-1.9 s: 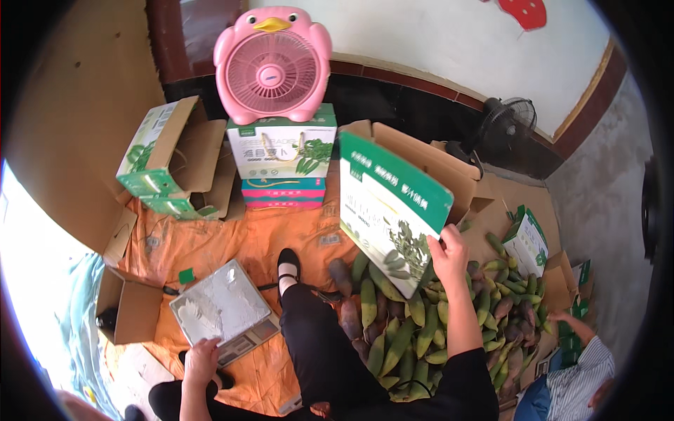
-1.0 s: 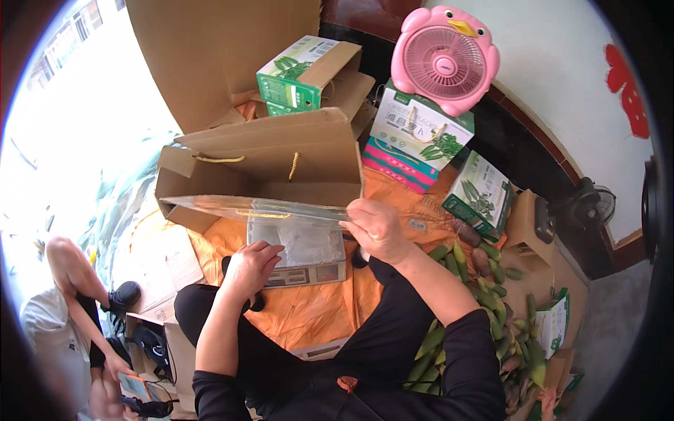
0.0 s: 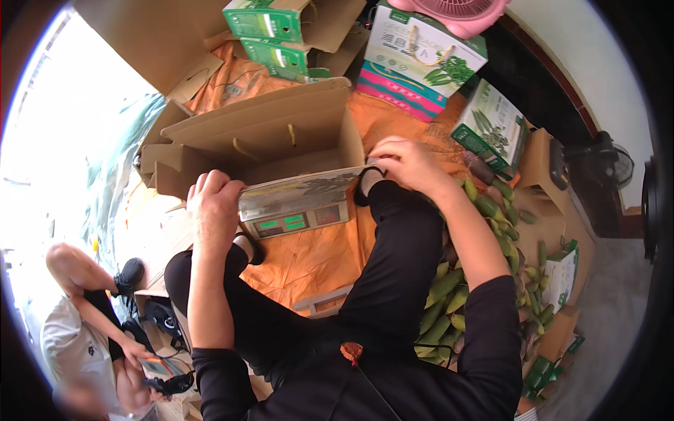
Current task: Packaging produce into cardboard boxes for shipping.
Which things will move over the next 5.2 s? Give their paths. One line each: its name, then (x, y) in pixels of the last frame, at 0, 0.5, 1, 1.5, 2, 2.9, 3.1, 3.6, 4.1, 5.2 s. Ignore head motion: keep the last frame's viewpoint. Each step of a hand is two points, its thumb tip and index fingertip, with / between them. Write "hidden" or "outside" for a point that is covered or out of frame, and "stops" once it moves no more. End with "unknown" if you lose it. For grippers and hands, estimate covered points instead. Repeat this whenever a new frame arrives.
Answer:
green and white cardboard box with yellow handles: (263, 158) (277, 158) (279, 159) (283, 155) (279, 153) (275, 168) (286, 155) (286, 159) (289, 156) (286, 161)
green radish: (436, 234) (436, 234) (436, 234) (433, 235) (449, 216) (308, 173) (336, 169) stops
green radish: (421, 289) (421, 289) (421, 289) (421, 289) (421, 289) (421, 289) (421, 289) (421, 289) (408, 291) (300, 167)
left hand: (236, 194)/(240, 188) (228, 202)/(232, 183) (227, 200)/(233, 185) (225, 197)/(230, 187) (235, 200)/(237, 190) (235, 200)/(237, 191) (234, 203)/(243, 188) (225, 213)/(237, 197) (232, 213)/(242, 196) (232, 210)/(242, 196)
right hand: (381, 162)/(376, 157) (443, 209)/(443, 206) (408, 259)/(413, 258) (410, 262)/(413, 266) (467, 211)/(463, 212) (340, 110)/(333, 116) (421, 149)/(418, 144) (421, 271)/(431, 272) (405, 274)/(418, 270) (368, 147)/(377, 131)

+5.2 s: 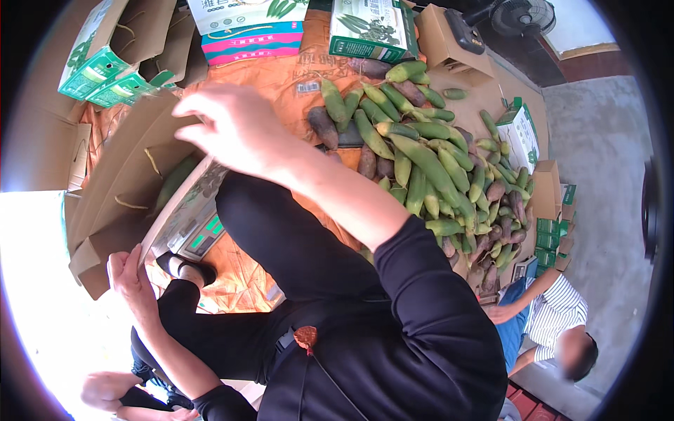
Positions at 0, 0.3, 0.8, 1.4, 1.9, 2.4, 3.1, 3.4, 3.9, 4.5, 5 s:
green radish: hidden (352, 134) (354, 140) (348, 144) (261, 77) (166, 194) stops
green radish: (333, 101) (333, 101) (333, 101) (333, 101) (333, 101) (333, 101) (333, 100) (334, 103) (307, 83) (184, 190) (184, 190)
right hand: (184, 135)/(185, 113) (352, 153)/(355, 146) (353, 165)/(367, 158) (342, 158)/(344, 156) (308, 130)/(296, 88) (190, 150)/(174, 109) (332, 118)/(349, 113) (332, 116)/(343, 119) (341, 103)/(331, 99) (233, 98)/(221, 79) (403, 160)/(416, 160)

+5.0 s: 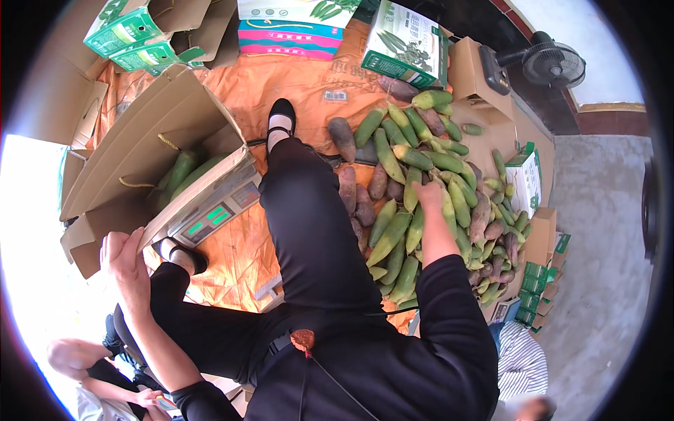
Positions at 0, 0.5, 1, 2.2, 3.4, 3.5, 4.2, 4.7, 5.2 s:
green and white cardboard box with yellow handles: (163, 163) (150, 172) (141, 172) (162, 168) (156, 165) (158, 163) (159, 174) (163, 168) (163, 168)
green radish: (413, 187) (413, 180) (403, 172) (158, 185) stops
green radish: (388, 156) (388, 156) (388, 156) (388, 156) (379, 152) (382, 150) (184, 112) (202, 151) (202, 151)
right hand: (413, 185)/(424, 187) (405, 193)/(424, 186) (419, 184)/(419, 179) (399, 174)/(400, 172) (394, 156)/(392, 166) (398, 156)/(395, 166) (241, 71)/(226, 100) (370, 125)/(372, 125) (421, 214)/(429, 219)

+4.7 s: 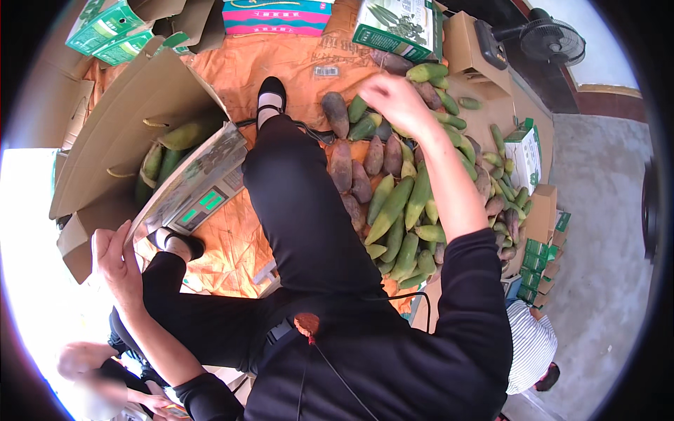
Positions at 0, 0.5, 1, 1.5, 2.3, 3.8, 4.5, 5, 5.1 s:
green and white cardboard box with yellow handles: (147, 158) (147, 157) (129, 167) (126, 171) (119, 192) (153, 168) (136, 183) (124, 178) (123, 180)
green radish: (418, 197) (423, 193) (423, 186) (399, 110) (182, 168) stops
green radish: (446, 186) (446, 186) (446, 186) (446, 186) (446, 186) (446, 186) (436, 163) (438, 168) (440, 171)
left hand: (124, 242)/(124, 225) (130, 244)/(127, 225) (133, 241)/(128, 226) (134, 241)/(130, 227) (137, 234)/(129, 229) (126, 233)/(122, 222) (137, 230)/(126, 222) (141, 235)/(129, 223) (146, 241)/(135, 228)
right hand: (361, 97)/(363, 98) (418, 189)/(427, 194) (412, 189)/(429, 186) (387, 121)/(395, 97) (143, 128)/(142, 90) (411, 194)/(412, 190) (439, 183)/(450, 164) stops

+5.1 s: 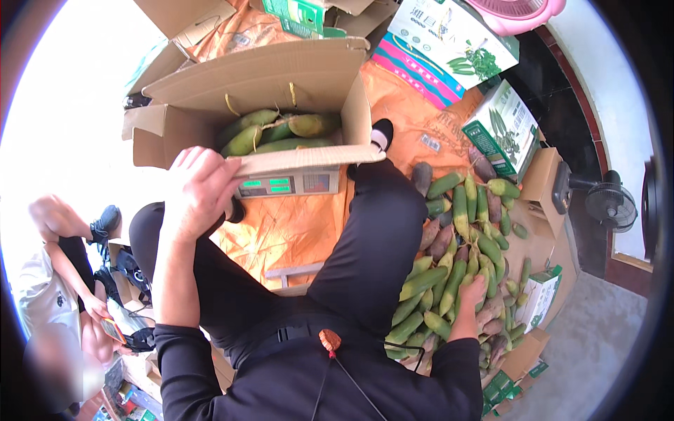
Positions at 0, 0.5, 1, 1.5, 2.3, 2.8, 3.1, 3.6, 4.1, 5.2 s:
green and white cardboard box with yellow handles: (256, 114) (245, 118) (246, 120) (235, 124) (243, 122) stops
green radish: (471, 274) (471, 277) (495, 149) (221, 128) stops
left hand: (236, 178)/(236, 159) (238, 173)/(232, 155) (240, 177)/(235, 161) (237, 173)/(232, 157) (238, 163)/(231, 148) (235, 161)/(229, 146) (235, 160)/(227, 146) (232, 157)/(227, 141) (228, 155)/(218, 141) (123, 117)/(137, 118)
right hand: (463, 286)/(478, 275) (469, 281)/(482, 270) (517, 173)/(549, 149) (303, 80)/(320, 55) (386, 87)/(386, 83) (387, 87)/(387, 83) (387, 87)/(386, 82) (387, 89)/(386, 83) (382, 93)/(383, 90) (366, 104)/(372, 102)

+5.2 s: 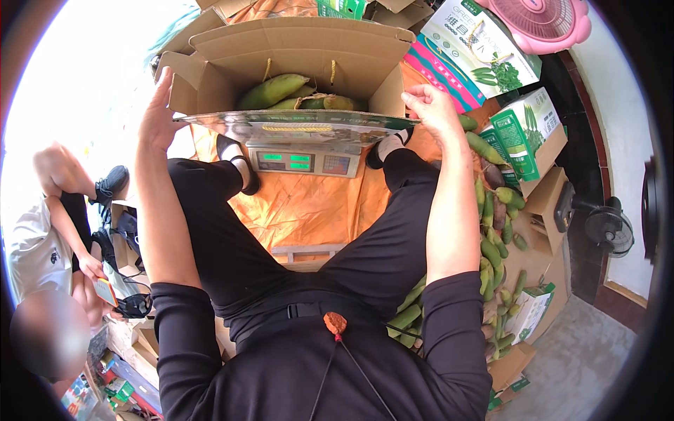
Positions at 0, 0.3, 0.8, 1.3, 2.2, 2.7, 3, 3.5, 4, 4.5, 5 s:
green and white cardboard box with yellow handles: (290, 89) (292, 90) (289, 87) (294, 88) (222, 114) (153, 328) (213, 388) (281, 381) hidden hidden hidden
left hand: (165, 67)/(172, 74) (190, 75)/(179, 73) (185, 74)/(184, 76) (189, 69)/(171, 76) (133, 159)/(137, 171) (153, 393)/(161, 390) outside (273, 420)/outside (175, 322)/(172, 321) (264, 157)/(272, 144) (321, 137)/(325, 131)
right hand: (401, 96)/(406, 96) (400, 95)/(405, 94) (396, 97)/(404, 102) (385, 101)/(400, 114) (344, 55)/(366, 63) (159, 229)/(172, 217) (209, 339)/(212, 332) (195, 337)/(200, 329) (200, 212)/(205, 203) (443, 136)/(438, 140) (447, 182)/(444, 184)

